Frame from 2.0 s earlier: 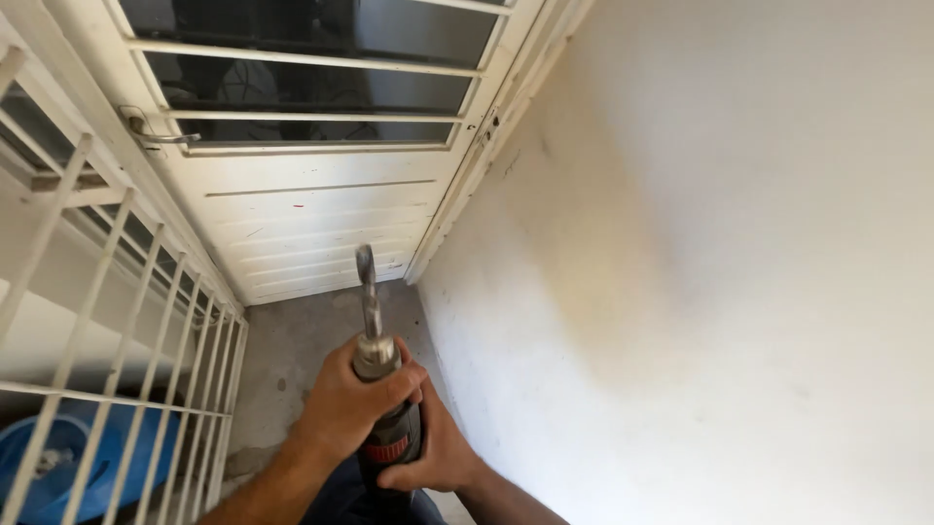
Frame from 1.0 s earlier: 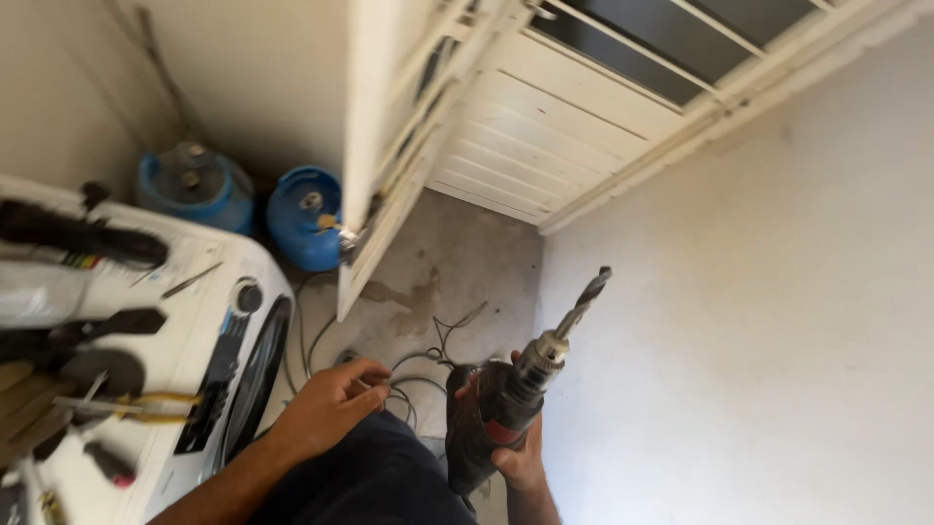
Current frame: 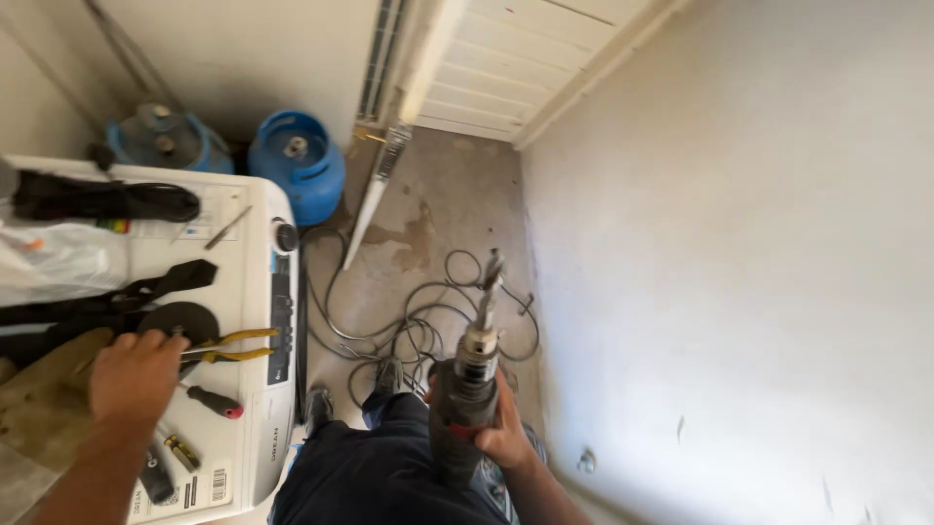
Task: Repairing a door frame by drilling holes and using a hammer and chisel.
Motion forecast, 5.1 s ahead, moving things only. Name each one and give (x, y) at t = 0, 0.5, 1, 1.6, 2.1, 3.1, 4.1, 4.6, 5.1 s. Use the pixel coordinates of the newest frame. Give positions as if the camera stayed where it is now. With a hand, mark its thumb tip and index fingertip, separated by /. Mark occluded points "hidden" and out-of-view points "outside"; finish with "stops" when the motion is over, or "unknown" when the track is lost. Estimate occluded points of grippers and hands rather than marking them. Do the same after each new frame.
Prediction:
black and red electric drill: (466, 401) (468, 457) (508, 449) (518, 451) (516, 459) (510, 496) (512, 483) (492, 486) (519, 499)
small metal chuck key: (178, 334) (328, 370) (535, 419) (627, 425) (634, 435) outside outside outside outside
left hand: (167, 352)/(177, 336) (471, 396)/(462, 390) (535, 421)/(538, 424) (547, 416)/(567, 401) (543, 430)/(547, 418) (548, 465)/(550, 452) (533, 447)/(562, 445) (523, 455)/(534, 433) (559, 481)/(562, 499)
right hand: (483, 437)/(455, 361) (519, 425)/(468, 393) (518, 394)/(488, 383) (591, 430)/(636, 370) (614, 437)/(620, 425) (599, 482)/(636, 482) (614, 488)/(614, 514) (617, 515)/(637, 501) (619, 505)/(646, 486)

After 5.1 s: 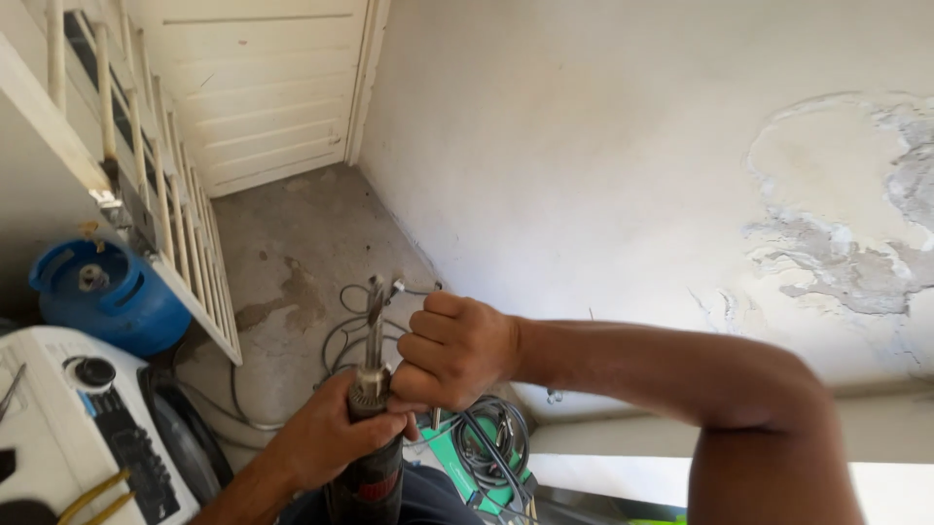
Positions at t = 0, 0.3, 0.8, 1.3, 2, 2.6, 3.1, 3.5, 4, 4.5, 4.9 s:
black and red electric drill: (369, 464) (366, 473) (361, 469) (351, 470) outside (200, 426) (395, 185) (365, 99) outside outside outside
small metal chuck key: (435, 417) (428, 426) (423, 418) (413, 414) (76, 476) hidden hidden hidden hidden hidden hidden
left hand: (399, 424)/(414, 437) (392, 425)/(410, 443) (388, 421)/(402, 439) (375, 423)/(390, 439) outside (183, 398)/(216, 388) (362, 158)/(379, 148) (329, 233)/(341, 211) (307, 32)/(311, 38) outside outside
right hand: (386, 409)/(427, 378) (368, 417)/(421, 384) (368, 384)/(415, 385) (363, 371)/(406, 386) (79, 480)/(90, 465) (234, 386)/(234, 417) (423, 183)/(368, 162) (410, 20)/(381, 8) outside outside outside

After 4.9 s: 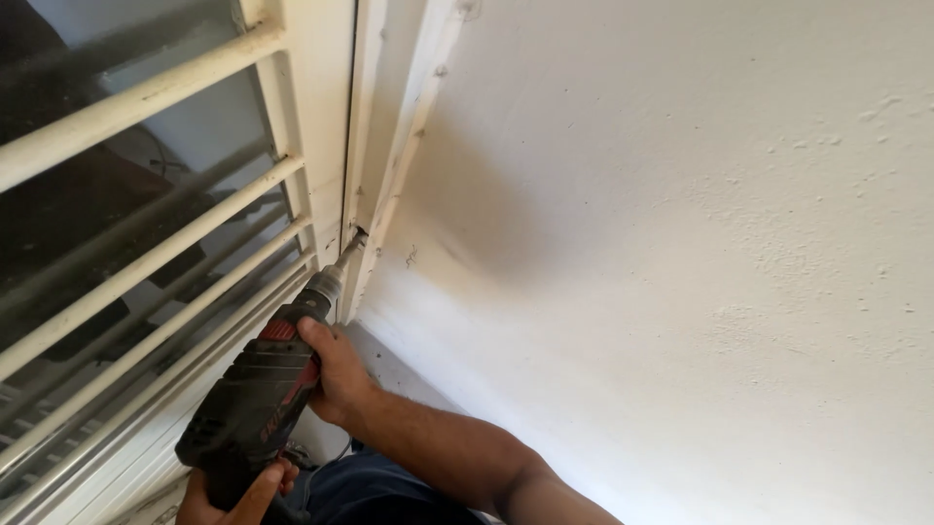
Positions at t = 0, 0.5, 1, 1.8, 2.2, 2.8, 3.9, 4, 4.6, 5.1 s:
black and red electric drill: (266, 384) (252, 375) (258, 359) (261, 318) (283, 330) (288, 314) (242, 318) (237, 318) (281, 311) (307, 338)
left hand: (280, 464)/(270, 450) (265, 455)/(257, 437) (266, 441)/(253, 413) (266, 398)/(245, 377) (296, 412)/(260, 386) (297, 404)/(254, 374) (239, 382)/(242, 384) (234, 380)/(244, 384) (292, 382)/(276, 388) (328, 429)/(258, 390)
right hand: (304, 327)/(284, 339) (299, 310)/(276, 326) (305, 295)/(285, 309) (318, 252)/(278, 275) (337, 262)/(291, 283) (343, 253)/(293, 275) (302, 245)/(272, 274) (297, 245)/(270, 276) (331, 239)/(296, 260) (356, 266)/(306, 289)

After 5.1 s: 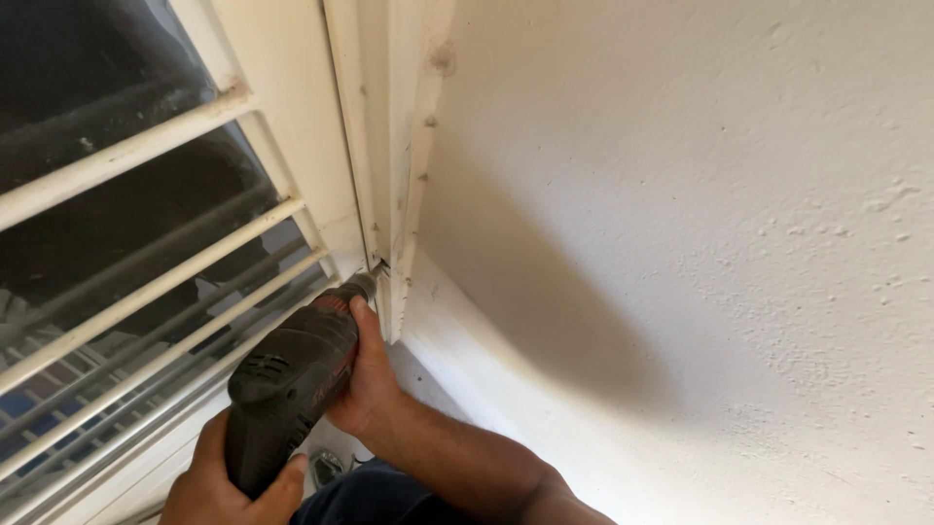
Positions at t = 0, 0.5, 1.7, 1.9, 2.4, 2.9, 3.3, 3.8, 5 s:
black and red electric drill: (299, 367) (318, 374) (242, 419) (251, 420) (260, 398) (269, 390) (271, 377) (273, 359) (275, 350)
left hand: (301, 465)/(248, 413) (324, 482)/(257, 419) unknown
right hand: (358, 299)/(309, 317) (372, 309)/(316, 328) (314, 351)/(259, 367) (308, 361)/(267, 376) (307, 341)/(289, 348) (309, 331)/(300, 339) (316, 311)/(305, 323) (324, 301)/(301, 316) (327, 289)/(300, 311)

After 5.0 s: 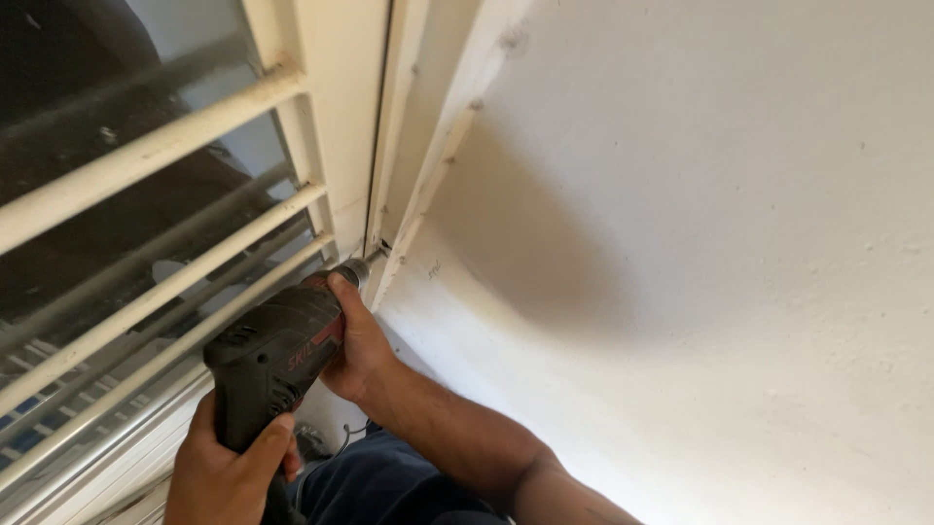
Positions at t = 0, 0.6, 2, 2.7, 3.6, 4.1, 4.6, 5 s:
black and red electric drill: (282, 344) (317, 356) (336, 387) (304, 390) (285, 352) (316, 348) (333, 371) (332, 423)
left hand: (283, 425)/(263, 398) (322, 453)/(264, 408) (340, 487)/(282, 425) (312, 482)/(250, 440) (288, 430)/(274, 407) (323, 443)/(287, 407) (346, 460)/(284, 422) (357, 522)/(294, 460)
right hand: (333, 278)/(302, 301) (365, 301)/(318, 319) (384, 339)/(323, 336) (352, 326)/(306, 338) (336, 283)/(307, 304) (363, 287)/(318, 307) (373, 310)/(331, 330) (375, 369)/(320, 364)

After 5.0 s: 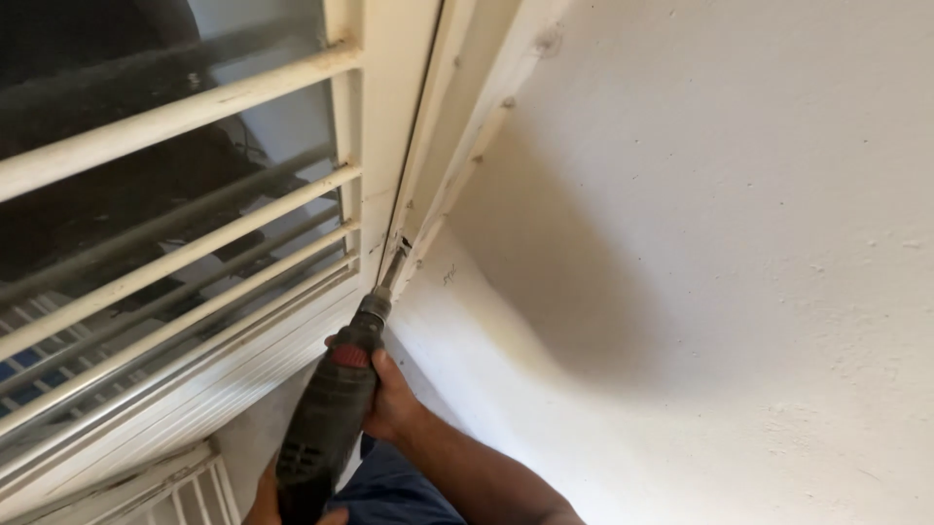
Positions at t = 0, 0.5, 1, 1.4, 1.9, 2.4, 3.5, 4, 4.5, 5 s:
black and red electric drill: (333, 405) outside outside outside outside outside outside outside outside (372, 464)
white metal barred gate: (182, 500) (182, 500) (182, 500) (182, 500) (182, 500) (182, 500) outside outside (329, 465) (236, 346)
left hand: (346, 509)/(292, 440) outside outside outside outside outside outside outside (425, 506)/(423, 441) (381, 445)/(376, 436)
right hand: (381, 355)/(329, 346) outside outside outside outside outside outside outside outside (426, 412)/(408, 363)

